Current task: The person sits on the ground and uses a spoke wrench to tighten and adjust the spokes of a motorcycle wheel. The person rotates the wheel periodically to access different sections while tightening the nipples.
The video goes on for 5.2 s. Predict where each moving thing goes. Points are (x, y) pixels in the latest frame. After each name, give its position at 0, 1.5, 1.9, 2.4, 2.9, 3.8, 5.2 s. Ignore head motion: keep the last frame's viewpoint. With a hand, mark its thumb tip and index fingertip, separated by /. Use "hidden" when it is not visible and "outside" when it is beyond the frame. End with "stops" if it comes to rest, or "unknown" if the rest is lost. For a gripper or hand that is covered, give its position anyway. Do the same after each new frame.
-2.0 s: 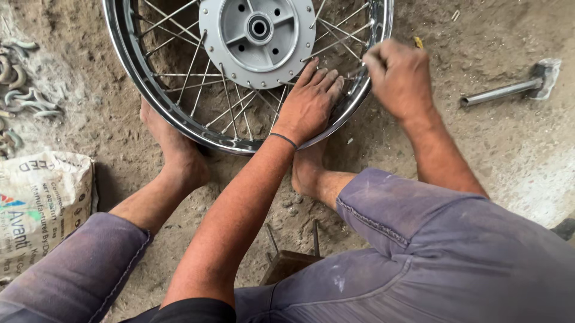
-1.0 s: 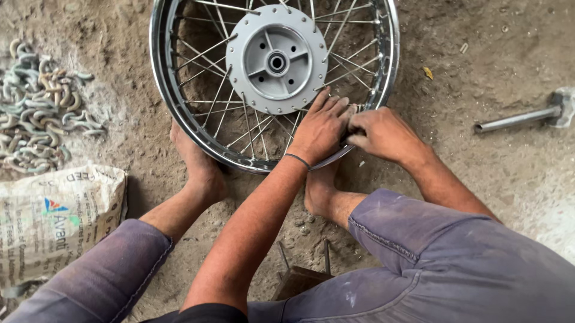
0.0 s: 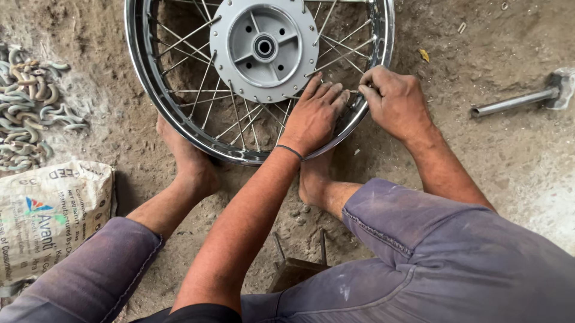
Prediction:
small metal spoke wrench: (356, 92) (358, 87) (360, 83) (363, 78) (349, 90) (354, 59) hidden
left hand: (333, 108)/(345, 90) (333, 107)/(348, 86) (336, 108)/(345, 84) (334, 106)/(345, 88) (332, 109)/(348, 87) (331, 105)/(340, 78) (326, 126)/(330, 111)
right hand: (359, 87)/(366, 82) (365, 78)/(372, 78) (345, 121)/(347, 114) (373, 63)/(380, 66) (350, 98)/(362, 98) (377, 53)/(372, 52) (359, 113)/(352, 116)

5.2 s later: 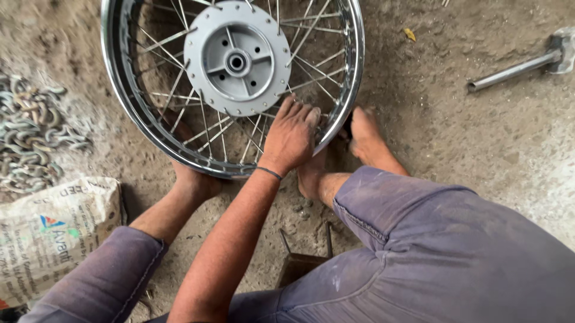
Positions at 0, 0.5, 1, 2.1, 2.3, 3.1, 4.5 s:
left hand: (312, 124)/(316, 108) (313, 123)/(316, 108) (314, 124)/(316, 108) (313, 125)/(318, 110) (314, 126)/(318, 109) (310, 125)/(315, 112) (329, 106)/(328, 98)
right hand: (352, 106)/(345, 111) (350, 107)/(343, 111) (352, 105)/(345, 106) (354, 86)/(348, 95) (354, 90)/(347, 96) (350, 89)/(345, 95) (364, 109)/(358, 104)

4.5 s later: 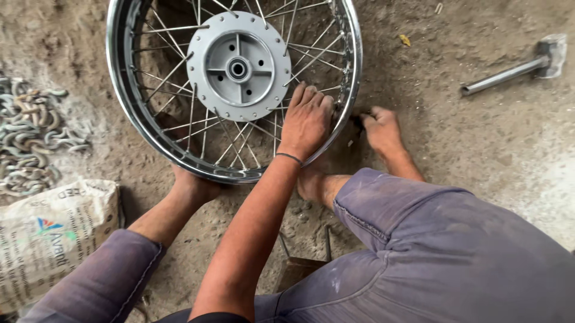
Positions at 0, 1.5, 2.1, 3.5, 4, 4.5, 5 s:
small metal spoke wrench: hidden (327, 89) (348, 122) (348, 125) (336, 87) (339, 128) (349, 87)
right hand: (363, 113)/(358, 107) (332, 62)/(337, 61) (341, 114)/(349, 111) (340, 118)/(347, 114) (339, 76)/(344, 76) (326, 138)/(333, 127) (365, 76)/(364, 79)

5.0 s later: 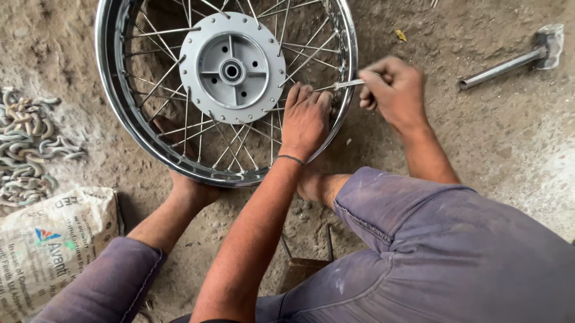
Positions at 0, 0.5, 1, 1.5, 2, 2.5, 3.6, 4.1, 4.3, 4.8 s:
chrome spoked motorcycle wheel: (229, 69) (231, 66) (233, 67) (232, 67) (233, 67) (231, 65) (230, 70) (243, 75) (247, 75) (233, 69)
small metal spoke wrench: (350, 83) (370, 86) (367, 84) (366, 84) (365, 83) (369, 83) hidden hidden hidden hidden
left hand: (327, 104)/(326, 96) (333, 101)/(329, 96) (333, 100)/(329, 102) (330, 98)/(327, 103) (331, 99)/(327, 100) (331, 99)/(330, 99) (328, 111)/(326, 111) (327, 114)/(326, 110) (325, 119)/(327, 117) (316, 117)/(317, 110)
right hand: (366, 72)/(365, 75) (391, 80)/(390, 86) (388, 78)/(387, 84) (387, 79)/(385, 83) (385, 78)/(386, 82) (388, 79)/(388, 83) (381, 93)/(382, 93) (349, 95)/(341, 97) (350, 94)/(343, 99) (354, 94)/(349, 100)

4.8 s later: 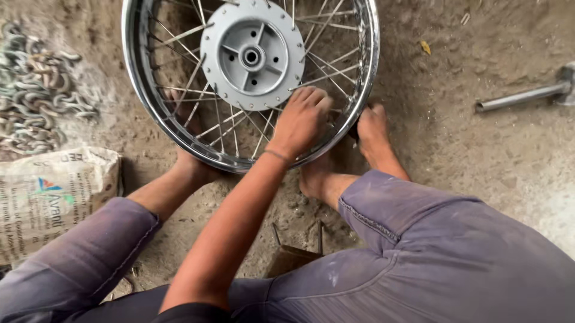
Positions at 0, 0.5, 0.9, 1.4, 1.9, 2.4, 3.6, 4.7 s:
small metal spoke wrench: hidden hidden hidden hidden hidden hidden (345, 106) (333, 111)
left hand: (323, 116)/(325, 110) (315, 126)/(317, 113) (314, 124)/(318, 110) (316, 126)/(320, 112) (315, 127)/(320, 111) (316, 126)/(320, 112) (316, 122)/(328, 105) (320, 127)/(327, 108)
right hand: (360, 102)/(355, 108) (362, 100)/(360, 103) (362, 100)/(360, 100) (361, 99)/(358, 104) (362, 102)/(357, 105) (358, 104)/(353, 112) (352, 103)/(353, 103) (329, 147)/(332, 139)

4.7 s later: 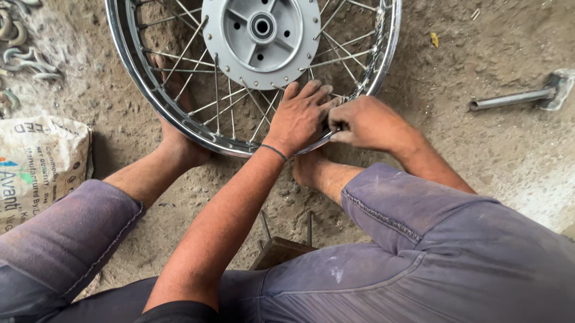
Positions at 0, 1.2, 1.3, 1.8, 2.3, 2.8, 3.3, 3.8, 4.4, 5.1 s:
small metal spoke wrench: (342, 101) (360, 85) (353, 96) (356, 85) (359, 82) (362, 79) (343, 100) (357, 93) (358, 86) (346, 100)
right hand: (334, 140)/(338, 131) (367, 71)/(364, 75) (358, 83)/(357, 87) (363, 67)/(360, 74) (337, 133)/(338, 126) (378, 61)/(372, 69) (333, 137)/(336, 126) (365, 79)/(365, 83) (370, 61)/(366, 67) (350, 102)/(355, 97)

